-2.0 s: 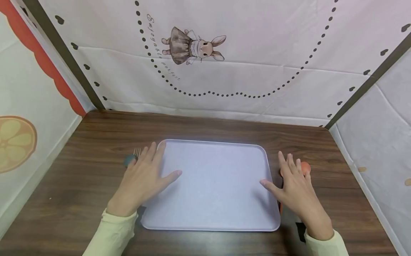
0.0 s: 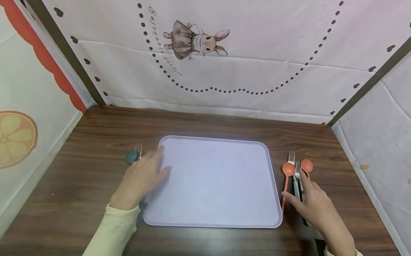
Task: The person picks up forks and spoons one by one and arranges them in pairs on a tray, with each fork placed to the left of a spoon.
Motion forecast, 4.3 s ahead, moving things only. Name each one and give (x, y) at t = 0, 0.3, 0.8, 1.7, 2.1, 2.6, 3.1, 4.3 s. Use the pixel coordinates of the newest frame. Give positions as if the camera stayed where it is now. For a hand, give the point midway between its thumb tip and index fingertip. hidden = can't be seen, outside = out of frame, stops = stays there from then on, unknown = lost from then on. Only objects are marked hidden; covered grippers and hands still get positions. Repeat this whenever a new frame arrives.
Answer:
green-handled fork: (302, 192) (302, 192) (302, 192) (301, 195) (300, 198) (303, 199) (300, 194) (292, 190)
left hand: (159, 155) (157, 157) (154, 161) (147, 164) (149, 164) (149, 165) (149, 165) (146, 162)
right hand: (281, 181) (285, 183) (287, 189) (290, 199) (288, 200) (290, 200) (289, 197) (282, 194)

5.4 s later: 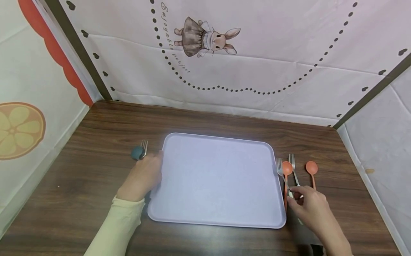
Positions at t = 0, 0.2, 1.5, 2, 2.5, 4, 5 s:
green-handled fork: (289, 191) (286, 191) (274, 189) (270, 187) (265, 187) (259, 183) (255, 180)
right hand: (279, 194) (276, 193) (265, 190) (261, 188) (255, 188) (251, 201) (249, 199)

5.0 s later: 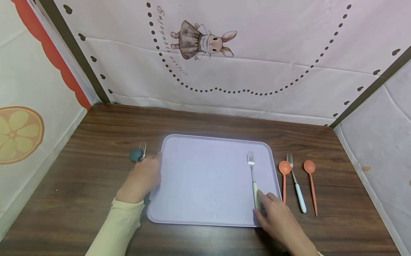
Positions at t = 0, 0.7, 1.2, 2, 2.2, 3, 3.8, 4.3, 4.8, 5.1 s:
orange plastic spoon: (284, 185) (284, 185) (284, 185) (284, 185) (284, 185) (284, 185) (284, 189) (282, 186) (276, 185) (273, 186)
right hand: (247, 200) (254, 195) (261, 196) (270, 194) (272, 194) (275, 196) (277, 198) (275, 194) (269, 192) (267, 191)

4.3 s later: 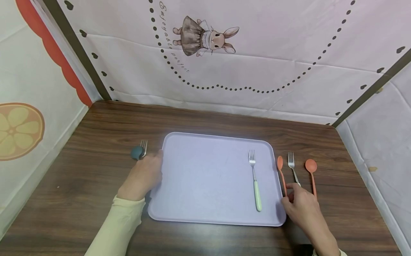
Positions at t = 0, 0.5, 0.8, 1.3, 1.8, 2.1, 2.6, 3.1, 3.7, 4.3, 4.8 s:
orange plastic spoon: (284, 182) (278, 181) (275, 182) (271, 180) (268, 179) stops
right hand: (277, 191) (271, 188) (269, 188) (266, 186) (261, 184) (259, 183) (258, 193) (258, 190) (258, 187) (258, 187) (262, 185)

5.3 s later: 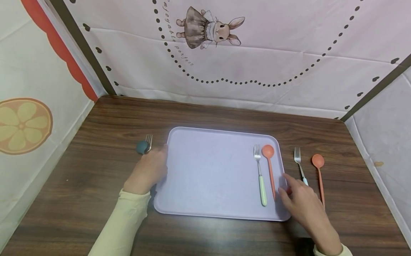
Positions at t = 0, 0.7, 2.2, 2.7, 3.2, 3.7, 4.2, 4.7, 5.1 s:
light-blue-handled fork: (304, 177) (304, 177) (304, 177) (302, 178) (300, 178) (297, 178) (295, 177) (291, 177) (287, 176)
right hand: (272, 181) (279, 180) (291, 184) (295, 188) (294, 188) (291, 186) (288, 186) (284, 185) (281, 185)

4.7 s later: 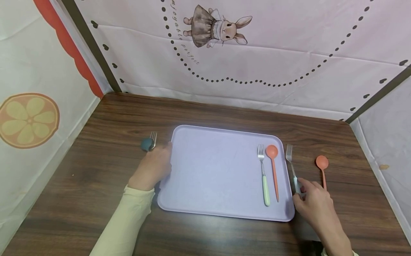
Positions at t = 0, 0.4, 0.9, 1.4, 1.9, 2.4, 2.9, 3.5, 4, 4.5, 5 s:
light-blue-handled fork: (295, 177) (291, 176) (285, 177) (278, 177) (275, 177) (271, 177) (266, 178) (256, 177) (250, 177) (244, 176) (232, 176)
right hand: (288, 185) (284, 185) (278, 185) (273, 186) (269, 186) (265, 185) (260, 186) (251, 185) (246, 185) (241, 185) (228, 185)

